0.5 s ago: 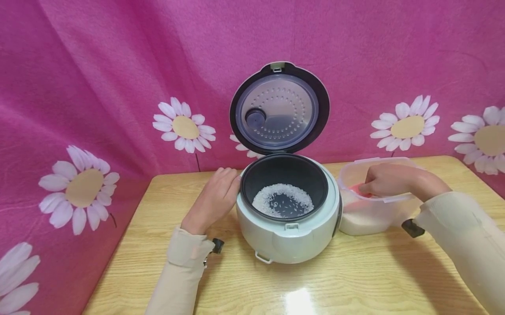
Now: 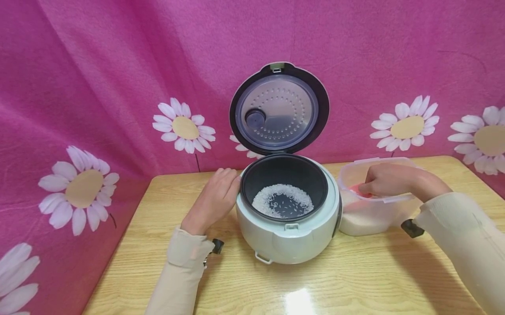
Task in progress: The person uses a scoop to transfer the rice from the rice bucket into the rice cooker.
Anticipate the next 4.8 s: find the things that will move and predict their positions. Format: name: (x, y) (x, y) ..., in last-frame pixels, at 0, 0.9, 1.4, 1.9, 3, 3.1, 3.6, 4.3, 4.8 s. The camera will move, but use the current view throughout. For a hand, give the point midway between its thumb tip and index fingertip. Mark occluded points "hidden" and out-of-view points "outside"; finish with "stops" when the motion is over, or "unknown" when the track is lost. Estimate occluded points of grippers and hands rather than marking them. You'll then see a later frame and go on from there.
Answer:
red plastic rice scoop: (356, 195) (356, 195) (356, 195) (356, 195) (356, 195) (357, 195) (359, 191) (362, 188) (363, 186)
right hand: (363, 190) (362, 190) (362, 189) (362, 189) (362, 190) (361, 189) (364, 189) (370, 188) (376, 186)

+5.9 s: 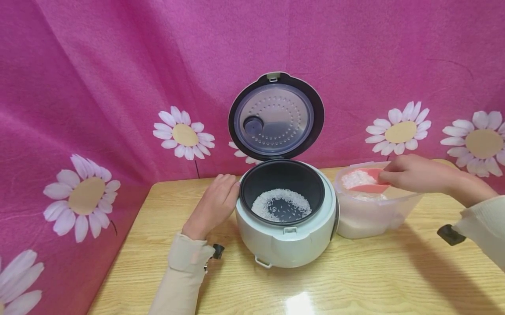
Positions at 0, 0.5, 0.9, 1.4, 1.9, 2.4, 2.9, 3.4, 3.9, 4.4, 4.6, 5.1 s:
red plastic rice scoop: (365, 181) (367, 176) (354, 171) (328, 175) (314, 178) (310, 174) (306, 170) (305, 165) (317, 163) (348, 152) (361, 152) (385, 159)
right hand: (378, 181) (384, 178) (375, 175) (350, 177) (336, 175) (333, 170) (329, 166) (329, 165) (342, 163) (375, 154) (389, 152) (411, 160)

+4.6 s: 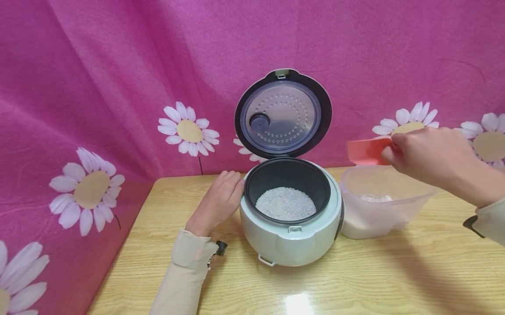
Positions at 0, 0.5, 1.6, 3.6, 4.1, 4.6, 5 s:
red plastic rice scoop: (368, 152) (393, 160) (398, 182) hidden (382, 198) (379, 198) (375, 197)
right hand: (397, 152) (419, 161) (414, 179) unknown

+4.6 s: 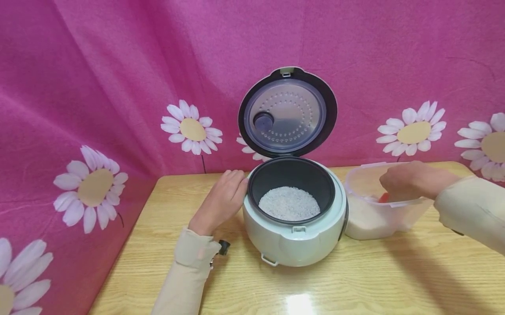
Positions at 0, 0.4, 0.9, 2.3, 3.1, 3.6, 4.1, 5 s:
red plastic rice scoop: (384, 199) (381, 198) (373, 198) (365, 198) stops
right hand: (385, 196) (382, 197) (378, 199) (373, 197) (373, 197) (369, 197) (372, 197) (375, 196)

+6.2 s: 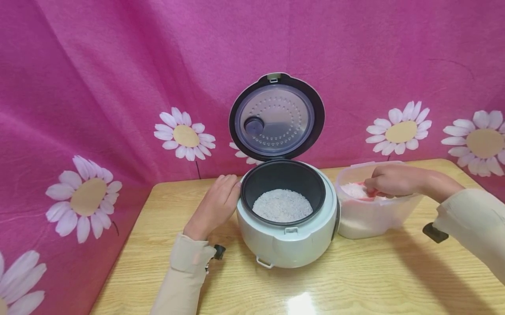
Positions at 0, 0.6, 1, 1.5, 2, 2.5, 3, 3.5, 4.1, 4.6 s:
red plastic rice scoop: (358, 192) (360, 189) (363, 187) (369, 181) (374, 173) (362, 167) (339, 171) (330, 173) (330, 171) (324, 171)
right hand: (371, 189) (372, 185) (377, 182) (386, 179) (392, 171) (385, 166) (358, 168) (349, 166) (348, 164) (343, 165)

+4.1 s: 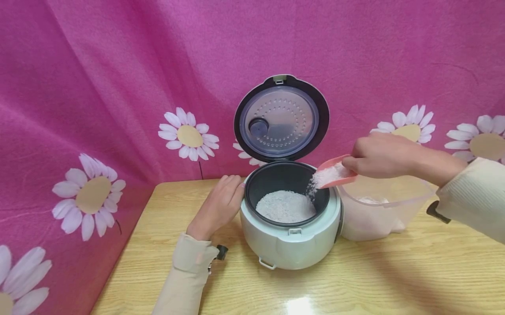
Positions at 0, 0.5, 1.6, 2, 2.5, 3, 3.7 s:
red plastic rice scoop: (334, 173) (328, 173) (322, 168) (331, 167) (345, 165) (364, 164) (384, 176)
right hand: (352, 166) (348, 167) (346, 166) (356, 164) (371, 164) (387, 165) (402, 175)

